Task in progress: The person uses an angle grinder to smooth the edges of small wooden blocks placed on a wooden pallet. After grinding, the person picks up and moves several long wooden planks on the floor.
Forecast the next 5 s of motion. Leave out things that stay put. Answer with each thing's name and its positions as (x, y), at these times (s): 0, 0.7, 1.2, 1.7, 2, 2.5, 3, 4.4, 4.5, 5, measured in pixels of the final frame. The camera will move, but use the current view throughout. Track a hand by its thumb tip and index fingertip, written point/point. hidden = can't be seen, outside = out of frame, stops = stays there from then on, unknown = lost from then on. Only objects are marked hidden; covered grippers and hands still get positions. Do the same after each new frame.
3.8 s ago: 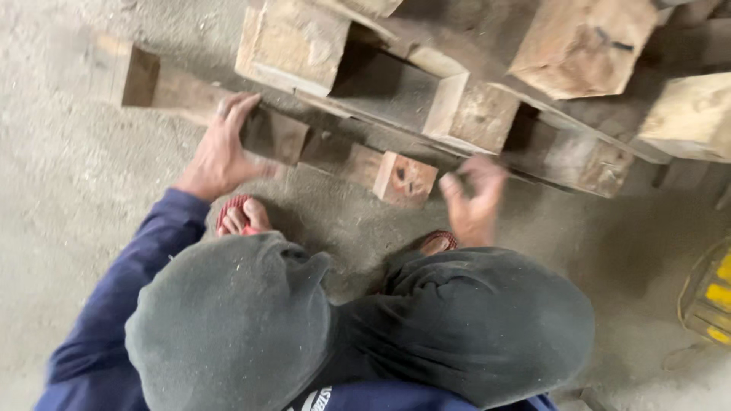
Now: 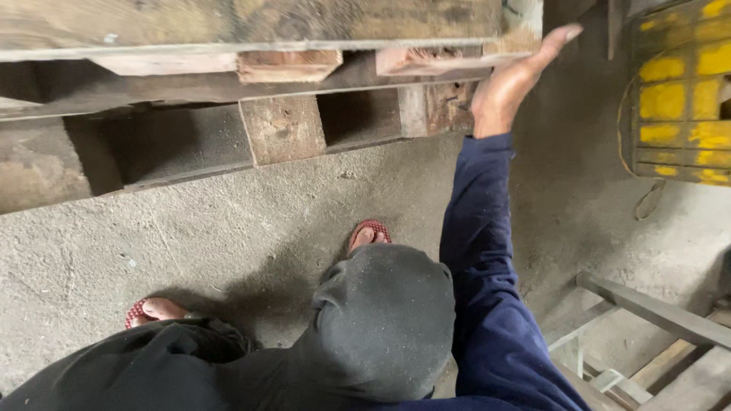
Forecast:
weathered plank with pinkish blocks: (251, 25) (127, 31) stops

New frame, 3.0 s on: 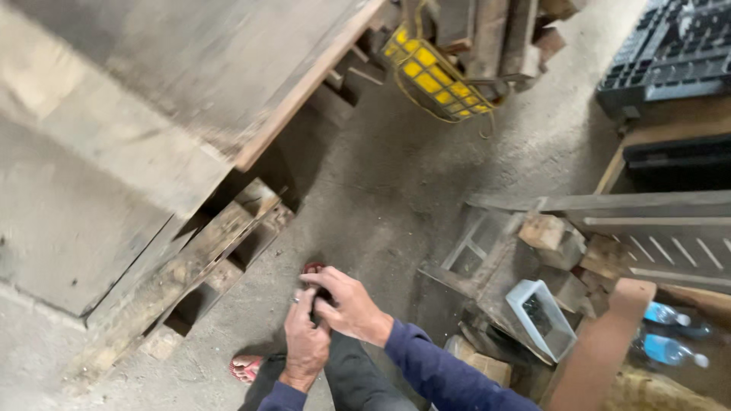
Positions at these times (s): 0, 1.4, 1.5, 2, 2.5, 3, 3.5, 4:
light wooden plank with blocks: (489, 29) (489, 29) (470, 1) (463, 5) outside (582, 9) outside outside
dark stained plank with blocks: (521, 32) (521, 32) (501, 5) (497, 5) outside (607, 40) (635, 42) outside
left hand: (327, 310)/(316, 287) (531, 2)/outside (518, 0)/outside outside/(459, 0) outside outside (622, 2)/outside outside
right hand: (318, 303)/(305, 279) outside outside outside/(521, 4) outside (633, 14)/(620, 20) (647, 35)/(633, 32) outside

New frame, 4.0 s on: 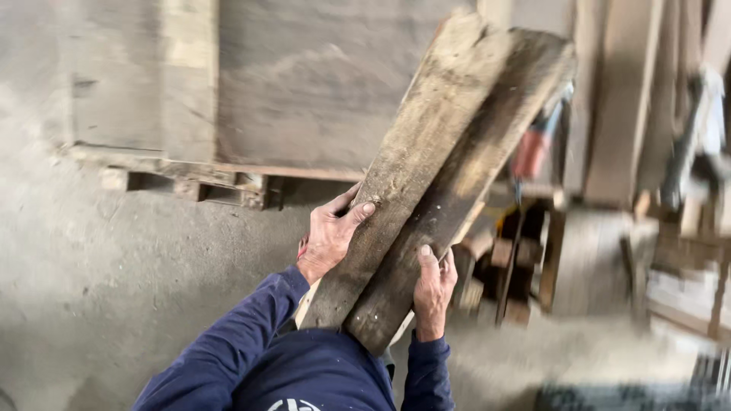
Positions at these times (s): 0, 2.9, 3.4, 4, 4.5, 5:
light wooden plank with blocks: (405, 166) hidden hidden outside hidden hidden
dark stained plank with blocks: (463, 188) outside outside outside stops
right hand: (427, 249)/(427, 237) outside outside outside (371, 46)/(367, 39) (491, 229)/(488, 223)

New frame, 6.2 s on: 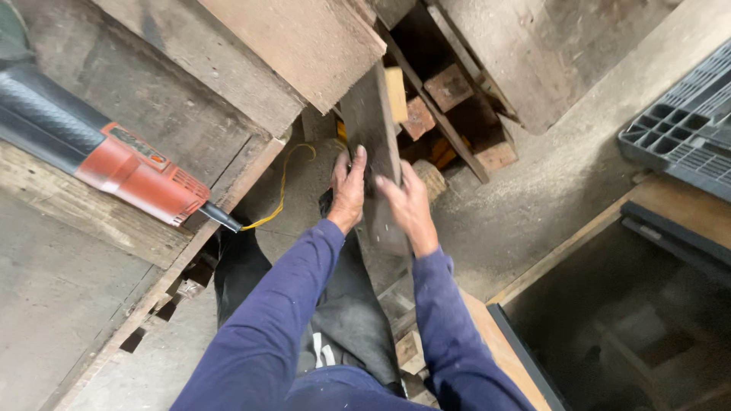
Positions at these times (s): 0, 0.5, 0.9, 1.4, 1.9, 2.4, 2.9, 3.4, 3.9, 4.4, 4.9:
gray-brown plank with orange blocks: (375, 148) (438, 257) (197, 193) outside outside outside hidden hidden hidden hidden hidden
gray plank with gray and tan blocks: (368, 161) (368, 161) (368, 161) (368, 161) (368, 161) (368, 161) (368, 161) (368, 161) (368, 161) (352, 116) (355, 110)
brown plank with reddish block: (432, 103) (432, 103) (432, 103) (432, 103) (432, 103) (432, 103) (432, 103) (432, 103) (432, 103) (432, 103) (444, 85)
left hand: (363, 147)/(357, 141) (415, 293)/(425, 301) outside outside outside outside outside (250, 335)/(247, 289) (361, 146)/(353, 153) (335, 124)/(344, 130) (345, 123)/(339, 121)
right hand: (380, 179)/(384, 158) (434, 364)/(441, 333) (331, 379)/(348, 333) outside outside outside outside (246, 308)/(250, 286) (395, 157)/(404, 145) (437, 126)/(449, 118) (442, 126)/(444, 120)

